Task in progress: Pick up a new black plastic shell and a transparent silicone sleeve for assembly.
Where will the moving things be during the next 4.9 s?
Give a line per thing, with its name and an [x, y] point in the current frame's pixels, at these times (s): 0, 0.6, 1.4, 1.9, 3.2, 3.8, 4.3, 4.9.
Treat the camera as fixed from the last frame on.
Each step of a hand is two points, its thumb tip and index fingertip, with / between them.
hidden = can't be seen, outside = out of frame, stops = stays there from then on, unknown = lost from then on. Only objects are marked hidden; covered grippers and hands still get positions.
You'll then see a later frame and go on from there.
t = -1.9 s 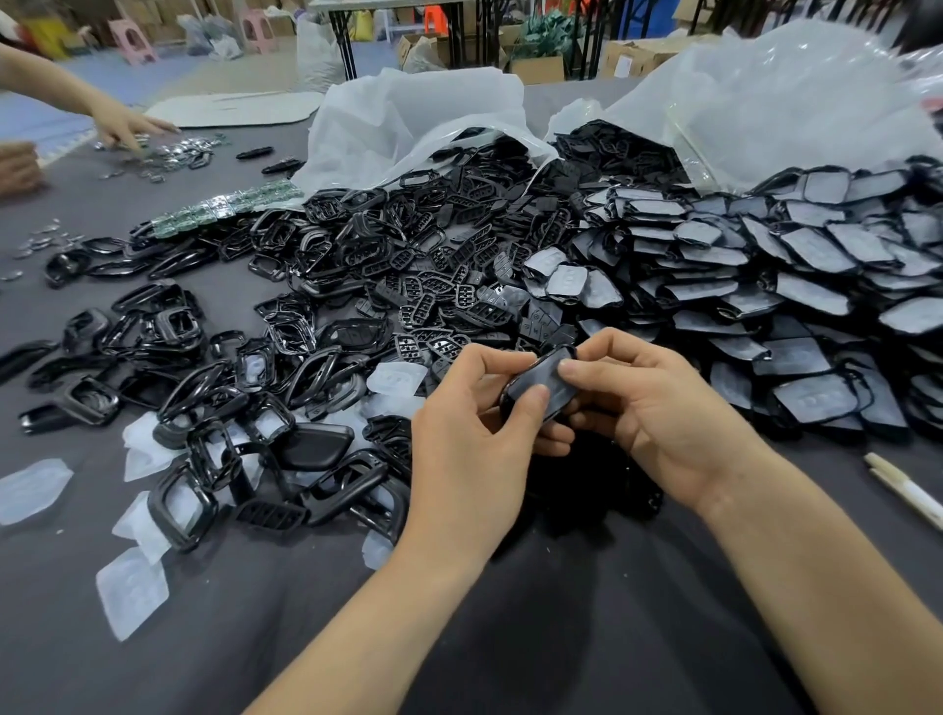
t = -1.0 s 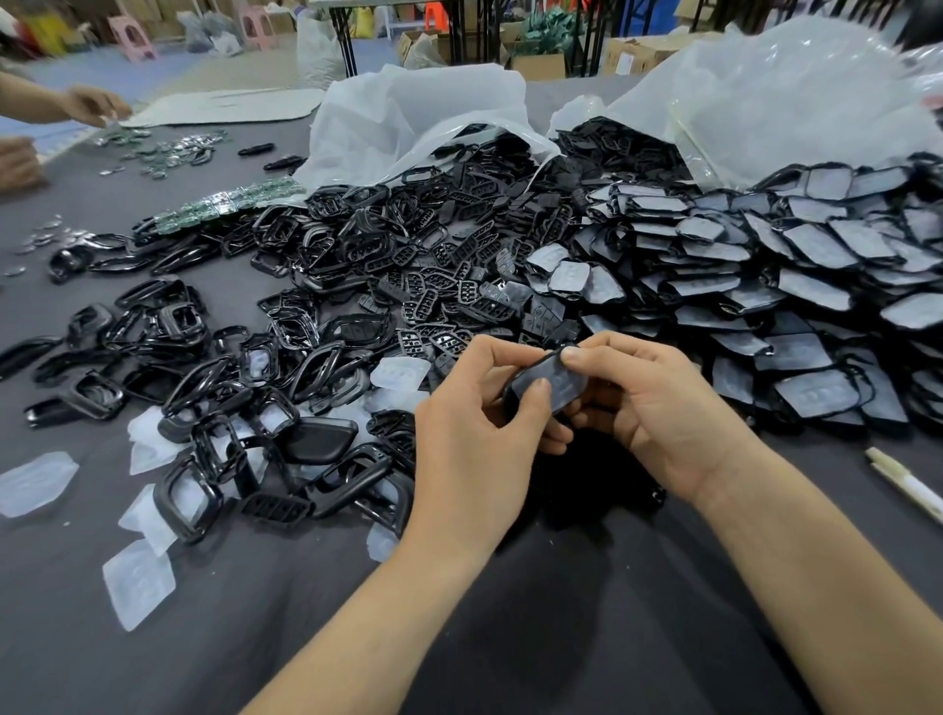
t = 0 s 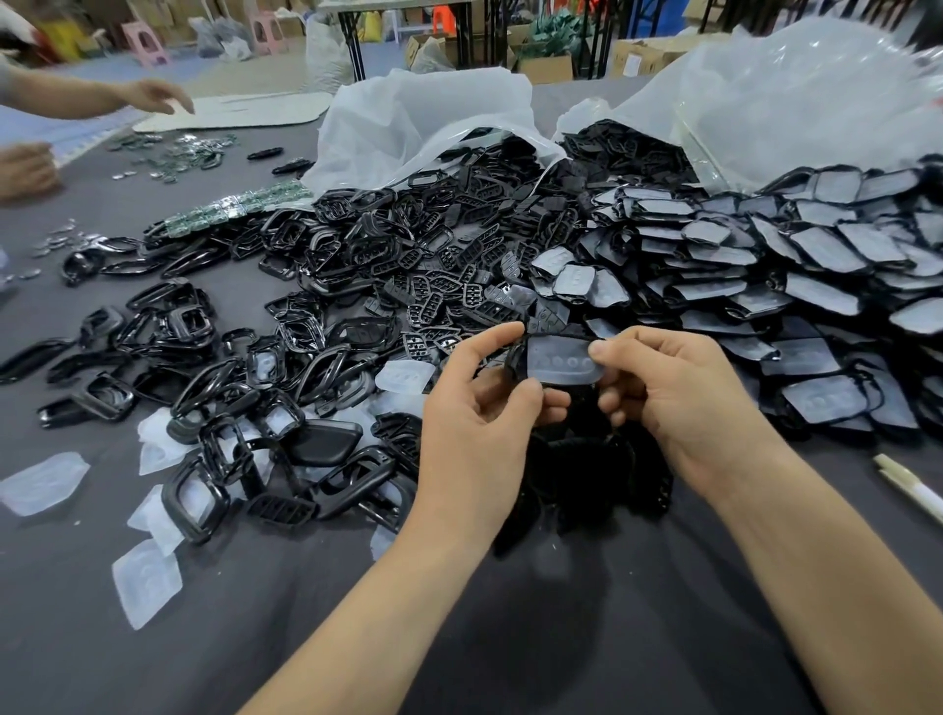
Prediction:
black plastic key fob shell: [548, 366] [543, 373] [547, 381] [546, 382] [525, 388] [502, 369] stops
translucent silicone sleeve: [563, 360] [550, 364] [573, 336] [587, 319] [621, 332] [537, 360] [540, 362] [559, 348]
left hand: [534, 381]/[533, 329] [506, 374]/[528, 339] [505, 390]/[533, 347] [544, 379]/[538, 354] [525, 386]/[521, 379] [522, 362]/[505, 360] stops
right hand: [582, 346]/[602, 372] [566, 373]/[541, 355] [591, 329]/[587, 337] [609, 308]/[601, 318] [639, 288]/[606, 325] [561, 355]/[565, 357] [555, 352]/[563, 346] [574, 338]/[585, 334]

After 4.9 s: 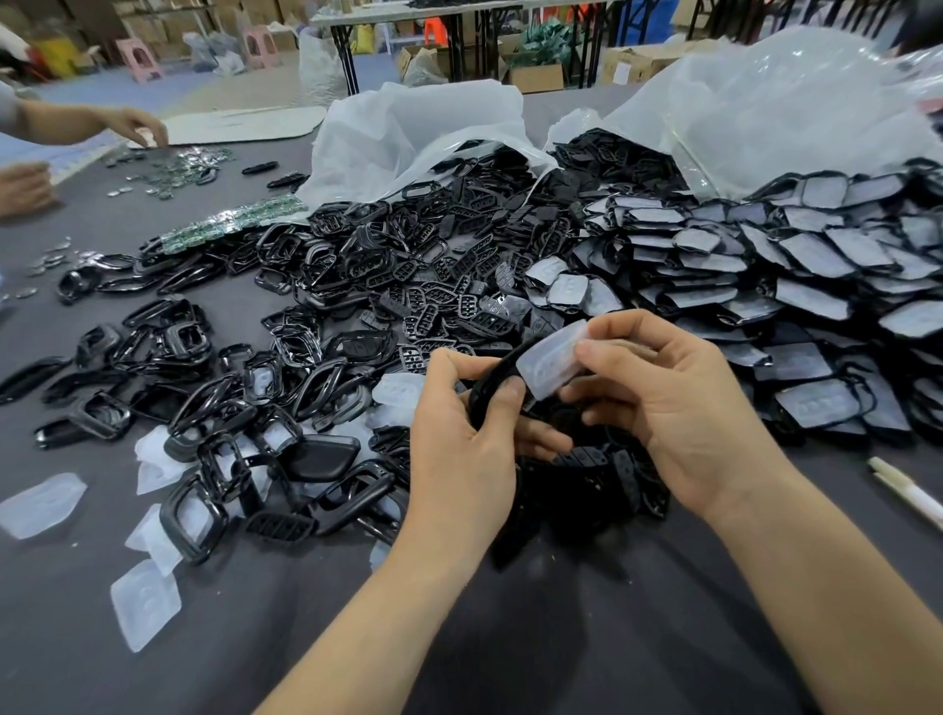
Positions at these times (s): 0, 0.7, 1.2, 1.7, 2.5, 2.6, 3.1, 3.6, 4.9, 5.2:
black plastic key fob shell: [501, 379] [503, 379] [510, 381] [515, 385] [534, 387] [545, 388] [539, 395] [548, 387] [530, 399] [528, 399]
translucent silicone sleeve: [554, 360] [522, 393] [535, 386] [542, 385] [554, 390] [552, 394] [546, 398] [549, 385] [536, 398] [532, 399]
left hand: [512, 377]/[504, 378] [527, 362]/[509, 375] [536, 374]/[522, 377] [541, 373]/[524, 380] [536, 405]/[544, 383] [539, 387]/[544, 378] [526, 375]/[534, 388] [559, 384]/[559, 368] [508, 374]/[545, 383] [502, 376]/[541, 385]
right hand: [568, 350]/[579, 345] [530, 372]/[539, 375] [548, 359]/[560, 359] [544, 362]/[569, 366] [561, 365]/[590, 343] [562, 368]/[588, 345] [554, 379]/[551, 362] [564, 372]/[571, 356] [560, 375]/[535, 373] [556, 375]/[529, 374]

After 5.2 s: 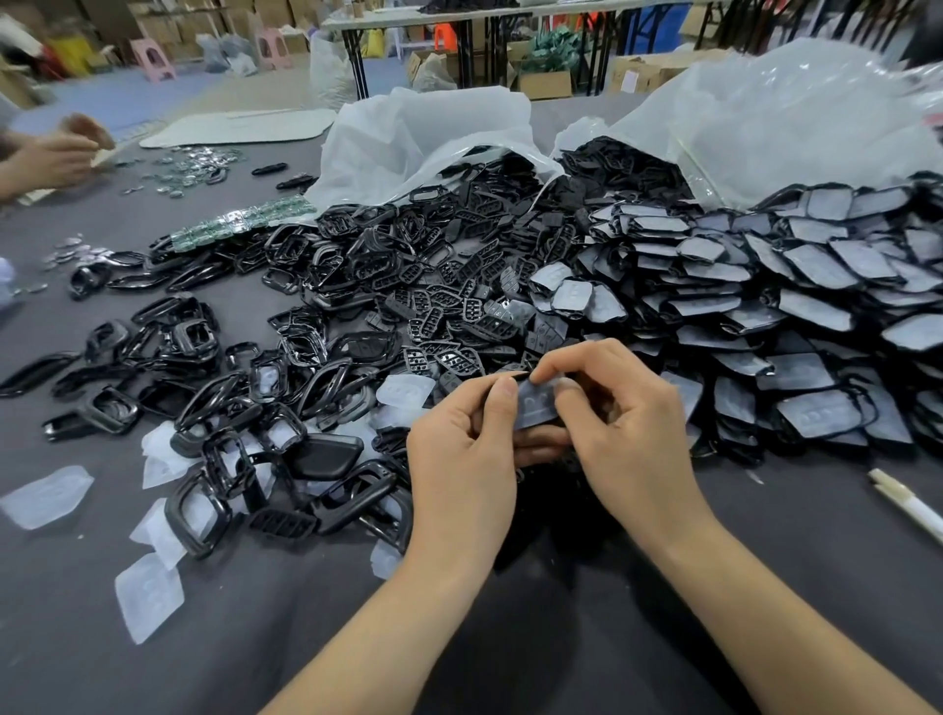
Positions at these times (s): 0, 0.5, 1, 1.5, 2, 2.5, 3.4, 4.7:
left hand: [506, 379]/[544, 389] [500, 380]/[536, 385] [503, 382]/[536, 387] [508, 374]/[539, 377] [518, 380]/[551, 379] [517, 382]/[549, 385] [511, 383]/[546, 383] [532, 388]/[538, 397]
right hand: [559, 380]/[532, 378] [555, 382]/[529, 383] [559, 380]/[535, 384] [548, 368]/[561, 340] [549, 385]/[543, 376] [544, 390]/[539, 379] [542, 392]/[536, 395] [550, 383]/[559, 397]

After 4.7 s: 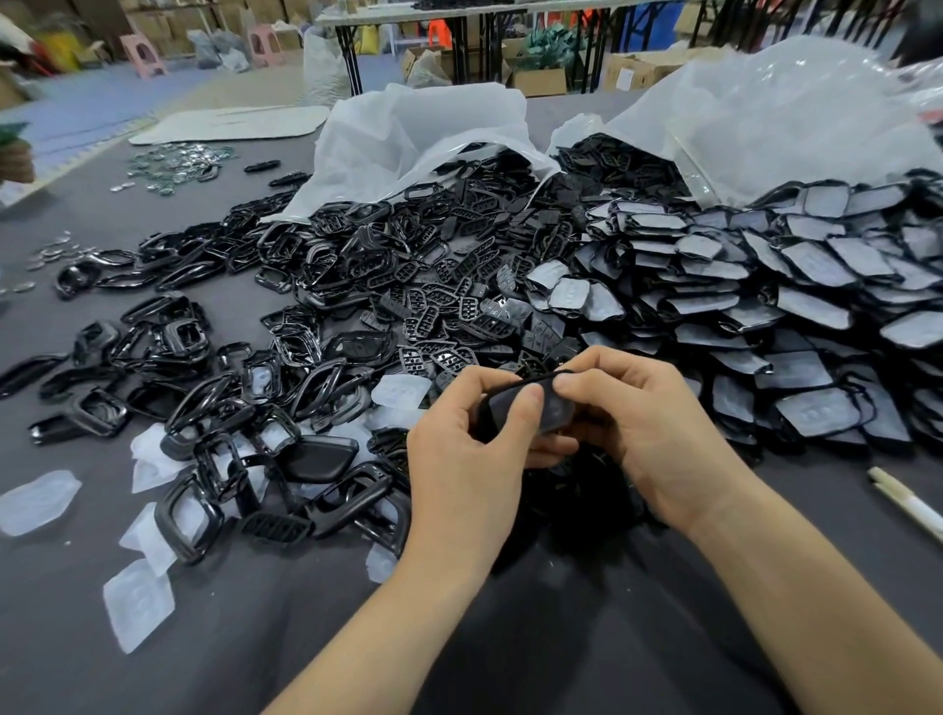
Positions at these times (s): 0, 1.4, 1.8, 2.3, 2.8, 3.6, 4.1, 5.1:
black plastic key fob shell: [525, 404] [535, 410] [524, 402] [534, 407] [538, 404] [541, 403] [547, 415] [543, 400]
translucent silicone sleeve: [533, 407] [541, 412] [525, 399] [538, 400] [539, 399] [544, 400] [550, 412] [624, 339]
left hand: [531, 388]/[537, 398] [528, 395]/[535, 401] [507, 382]/[532, 393] [515, 387]/[562, 378] [512, 390]/[555, 390] [519, 392]/[565, 381] [534, 400]/[579, 385] [540, 408]/[556, 383]
right hand: [549, 383]/[558, 398] [544, 385]/[544, 398] [523, 390]/[550, 378] [541, 386]/[546, 370] [567, 359]/[583, 358] [550, 388]/[552, 359] [559, 385]/[561, 373] [651, 317]/[650, 298]

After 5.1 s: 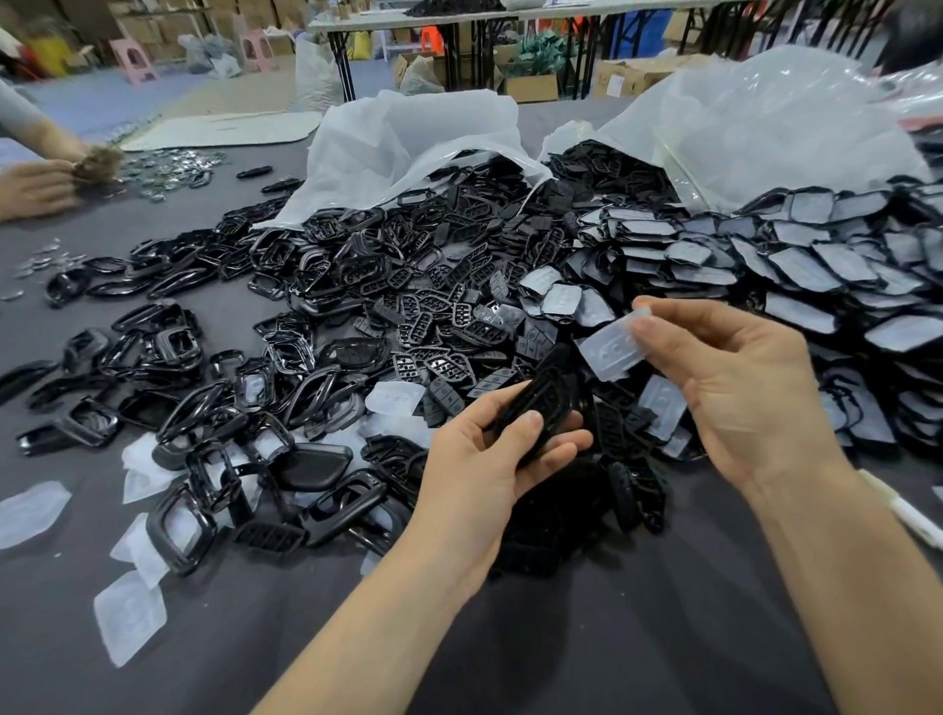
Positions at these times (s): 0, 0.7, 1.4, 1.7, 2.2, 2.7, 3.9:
black plastic key fob shell: [536, 405] [536, 407] [517, 391] [517, 390] [513, 390] stops
translucent silicone sleeve: [616, 345] [567, 360] [566, 399] [566, 397] [545, 403] [535, 417] [529, 409]
left hand: [534, 413]/[550, 389] [534, 414]/[551, 385] [515, 391]/[538, 362] [518, 394]/[540, 363] [532, 396]/[552, 368] [537, 401]/[549, 367] [528, 400]/[544, 371]
right hand: [641, 323]/[641, 304] [602, 360]/[595, 342] [571, 382]/[583, 366] [579, 372]/[573, 373] [560, 377]/[563, 375] [545, 388]/[549, 386] [534, 385]/[553, 369]

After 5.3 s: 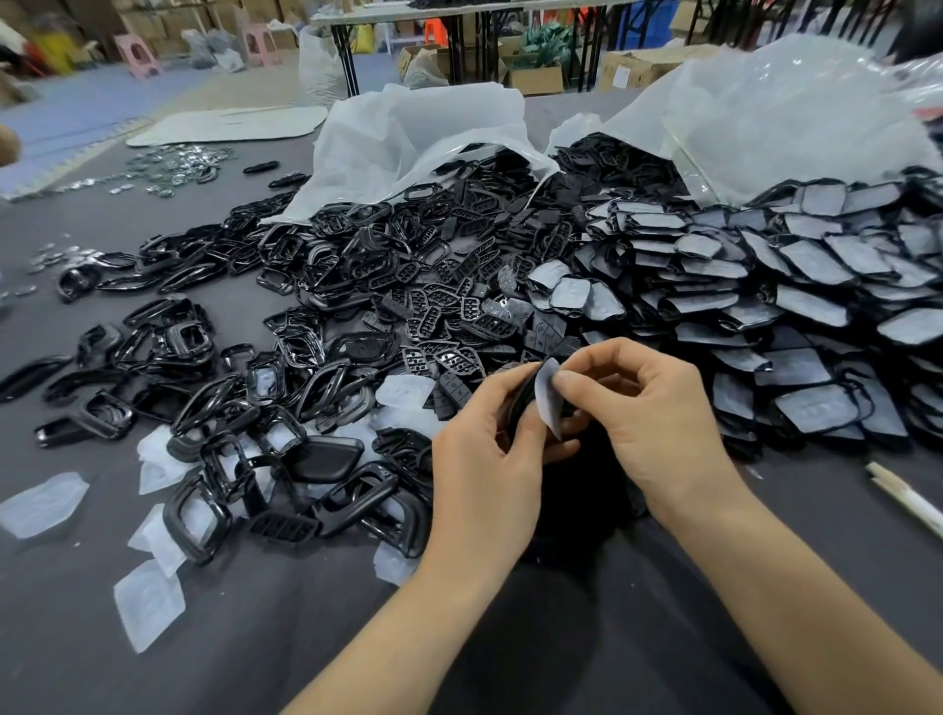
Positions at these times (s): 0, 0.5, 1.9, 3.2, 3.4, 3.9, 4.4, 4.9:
black plastic key fob shell: [525, 398] [534, 391] [548, 406] [538, 415] [541, 406] stops
translucent silicone sleeve: [548, 397] [555, 395] [553, 407] [538, 421] [544, 406] [546, 401] stops
left hand: [552, 393]/[565, 366] [553, 397]/[573, 360] [536, 394]/[573, 388] [533, 397]/[549, 402] [533, 395]/[562, 395] [521, 401]/[569, 397] [513, 407]/[565, 398] [526, 404]/[579, 406]
right hand: [548, 376]/[559, 378] [558, 375]/[555, 364] [556, 390]/[559, 373] [544, 393]/[563, 393] [551, 390]/[575, 388] [554, 386]/[584, 390] [555, 385]/[580, 379] [557, 379]/[576, 372]

